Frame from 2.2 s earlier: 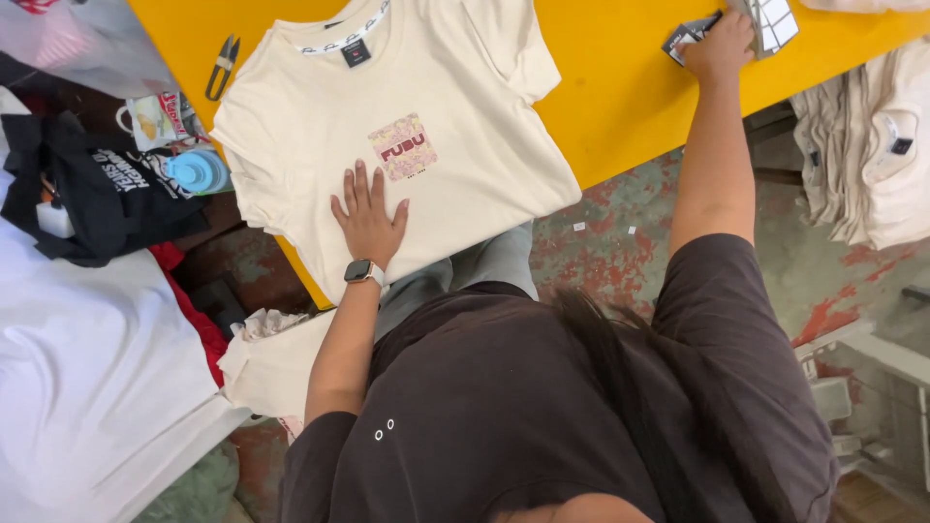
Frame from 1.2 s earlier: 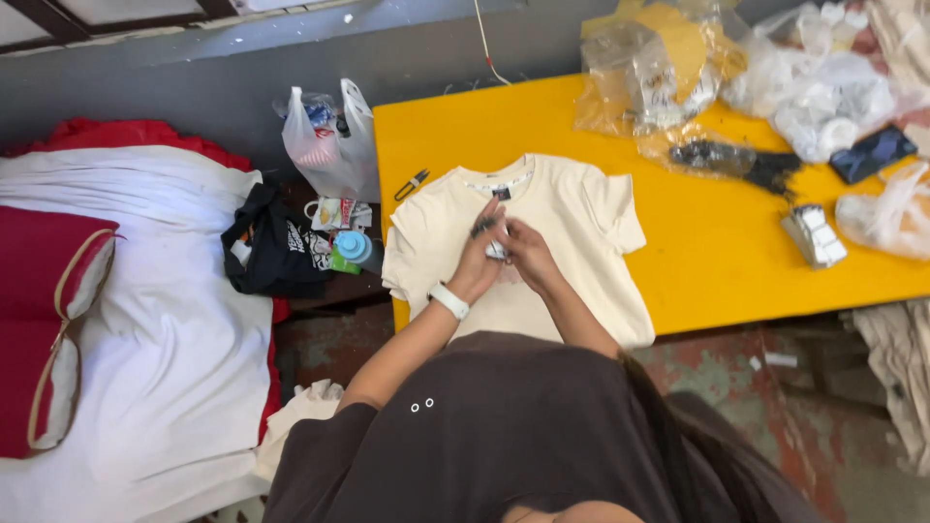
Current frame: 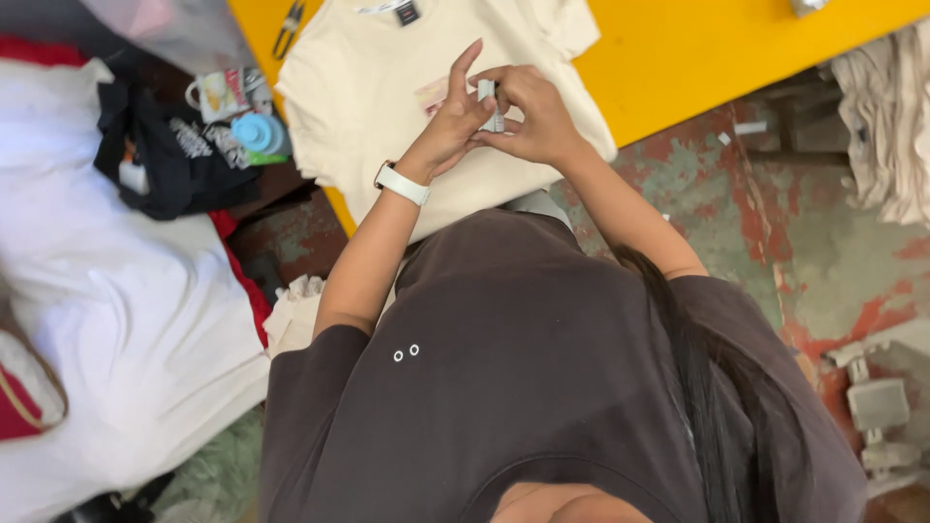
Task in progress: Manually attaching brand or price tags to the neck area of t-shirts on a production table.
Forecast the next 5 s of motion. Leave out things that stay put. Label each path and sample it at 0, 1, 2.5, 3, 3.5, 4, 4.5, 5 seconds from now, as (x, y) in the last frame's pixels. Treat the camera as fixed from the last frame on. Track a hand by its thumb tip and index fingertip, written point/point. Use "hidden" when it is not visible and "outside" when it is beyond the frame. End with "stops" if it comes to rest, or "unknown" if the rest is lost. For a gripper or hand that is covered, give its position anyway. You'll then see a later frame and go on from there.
stack of small barcode tags: (490, 106) (627, 58) stops
stack of long white tags: (808, 6) outside (695, 29) stops
black and white hang tag pair: hidden hidden hidden hidden hidden hidden (649, 19) (476, 55)
left hand: (492, 97)/(480, 42) (532, 131)/(534, 114) (632, 82)/(636, 37) (624, 49)/(625, 43) (622, 59)/(609, 48) (621, 51)/(621, 38) (624, 7)/(614, 13) (460, 38)/(453, 27)
right hand: (469, 137)/(507, 114) outside unknown

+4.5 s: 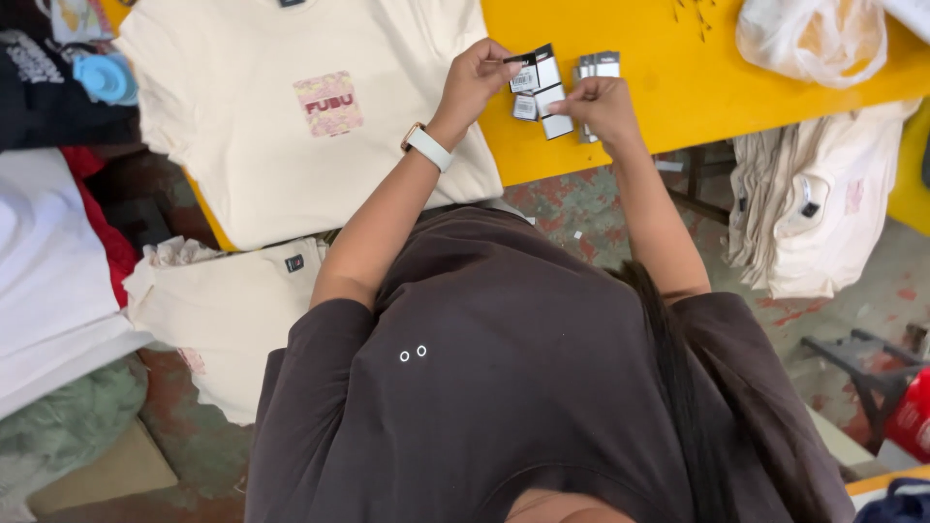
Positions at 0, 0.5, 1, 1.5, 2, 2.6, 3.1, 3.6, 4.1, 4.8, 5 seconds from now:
black and white hang tag pair: (541, 84) (331, 95) (252, 101) (257, 87) (260, 89) (273, 82) (301, 92) (321, 100) (344, 107) (354, 69) (358, 68)
left hand: (517, 66)/(508, 69) (323, 66)/(315, 54) (251, 70)/(242, 58) (253, 57)/(250, 48) (258, 63)/(260, 55) (273, 67)/(277, 56) (304, 81)/(312, 82) (316, 65)/(302, 58) (293, 19)/(300, 28) (368, 100)/(382, 90) (395, 89)/(405, 84)
right hand: (548, 105)/(568, 108) (382, 53)/(392, 61) (352, 76)/(367, 78) (283, 46)/(281, 51) (279, 56)/(279, 65) (289, 57)/(288, 66) (316, 71)/(309, 71) outside (333, 21)/(318, 3) (332, 30)/outside (338, 24)/(321, 2)

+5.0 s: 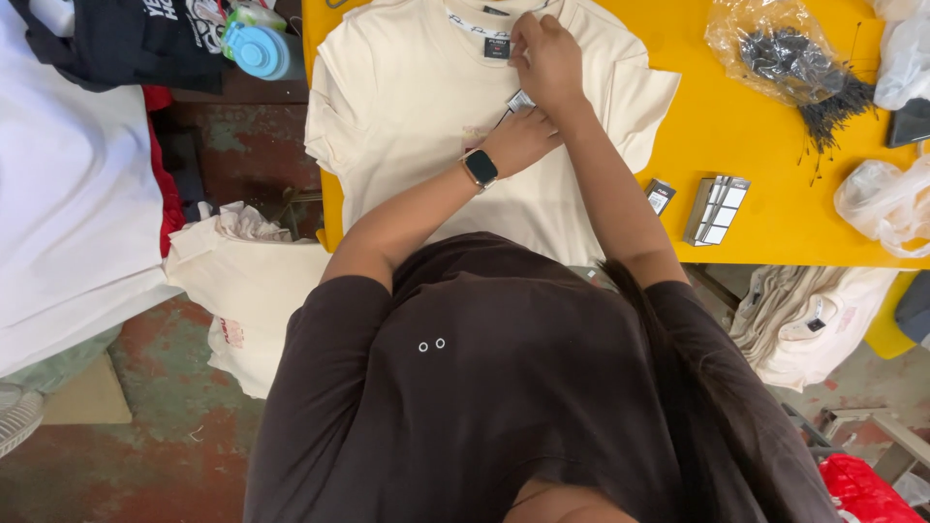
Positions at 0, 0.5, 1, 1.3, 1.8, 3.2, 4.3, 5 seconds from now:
black and white hang tag pair: (517, 105) (501, 99) (497, 109) (498, 112) (498, 113) (485, 176) stops
cream FUBU t-shirt: (484, 142) (484, 142) (484, 142) (484, 142) (484, 142) (476, 132) (468, 177) (468, 177)
left hand: (546, 135)/(558, 134) (526, 128)/(536, 129) (469, 51)/(470, 52) (470, 52)/(471, 53) (472, 56)/(475, 59) (401, 22)/outside (642, 220)/(639, 204) (666, 203)/(655, 205)
right hand: (520, 62)/(518, 40) (482, 46)/(484, 40) (484, 41)/(482, 45) (490, 42)/(484, 48) (495, 51)/(484, 55) unknown

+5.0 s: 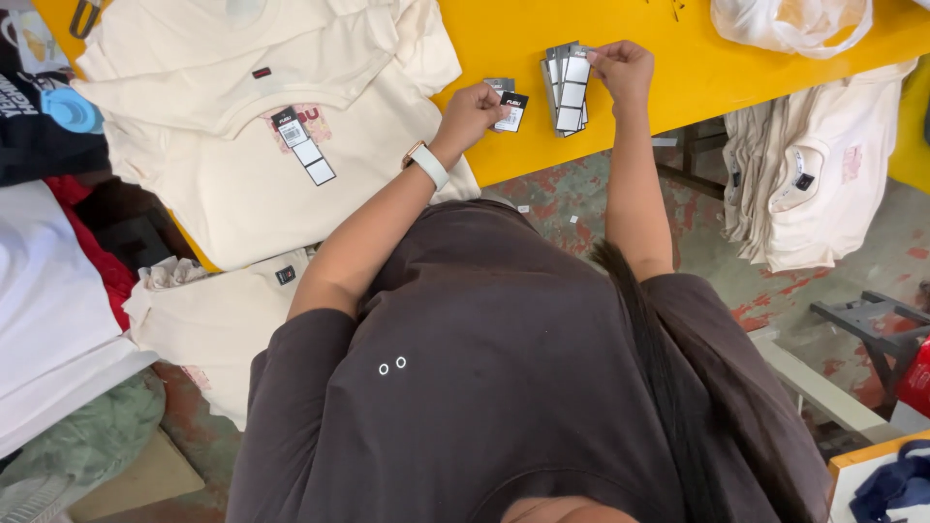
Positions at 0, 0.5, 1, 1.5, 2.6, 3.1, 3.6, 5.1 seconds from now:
black and white hang tag pair: (510, 112) (517, 89) (479, 86) (494, 72) (293, 111) (245, 118) hidden (242, 88)
left hand: (509, 107)/(495, 114) (524, 66)/(515, 58) (481, 78)/(474, 76) (482, 68)/(489, 69) (279, 86)/(258, 53) (224, 92)/(219, 68) (227, 82)/(238, 83) (241, 17)/(242, 28)
right hand: (589, 52)/(593, 54) (598, 12)/(585, 2) unknown

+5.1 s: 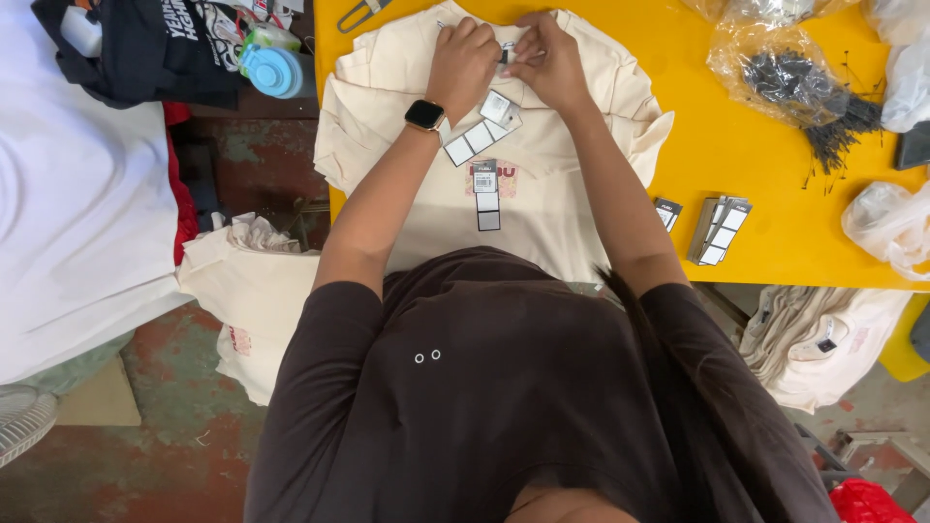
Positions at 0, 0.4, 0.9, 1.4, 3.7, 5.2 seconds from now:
black and white hang tag pair: (481, 129) (481, 129) (508, 106) (481, 106) (441, 176) (441, 176)
cream FUBU t-shirt: (497, 80) (497, 80) (497, 80) (497, 80) (481, 109) (480, 131)
left hand: (493, 54)/(490, 65) (494, 87)/(504, 83) (502, 145)/(526, 141) (470, 61)/(464, 52) (411, 54)/(416, 45) (648, 236)/(638, 238)
right hand: (500, 75)/(518, 29) (516, 77)/(526, 42) (491, 60)/(502, 28) (479, 43)/(480, 43) (553, 131)/(537, 120) (738, 200)/(750, 203)

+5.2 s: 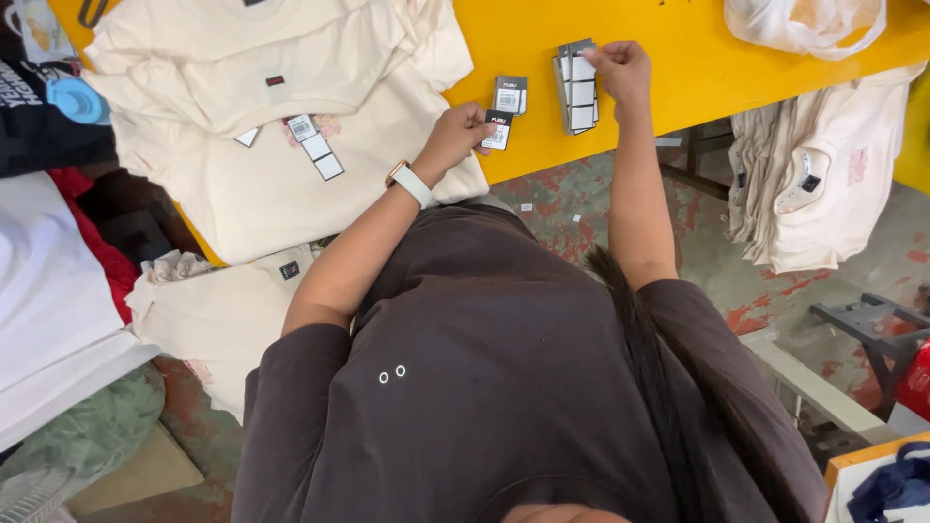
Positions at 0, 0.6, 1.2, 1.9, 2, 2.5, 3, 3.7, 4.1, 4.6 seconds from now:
black and white hang tag pair: (497, 129) (549, 111) (578, 100) (512, 73) (506, 68) (431, 77) (344, 83) (242, 80) (228, 90) (244, 109)
left hand: (494, 125)/(482, 131) (549, 106)/(534, 113) (579, 74)/(560, 83) (512, 51)/(503, 17) (504, 44)/(496, 14) (424, 52)/(417, 21) (334, 74)/(333, 49) (240, 86)/(238, 66) (226, 82)/(211, 63) (233, 94)/(237, 80)
right hand: (586, 50)/(605, 49) (608, 62)/(611, 69) (602, 62)/(607, 63) outside unknown

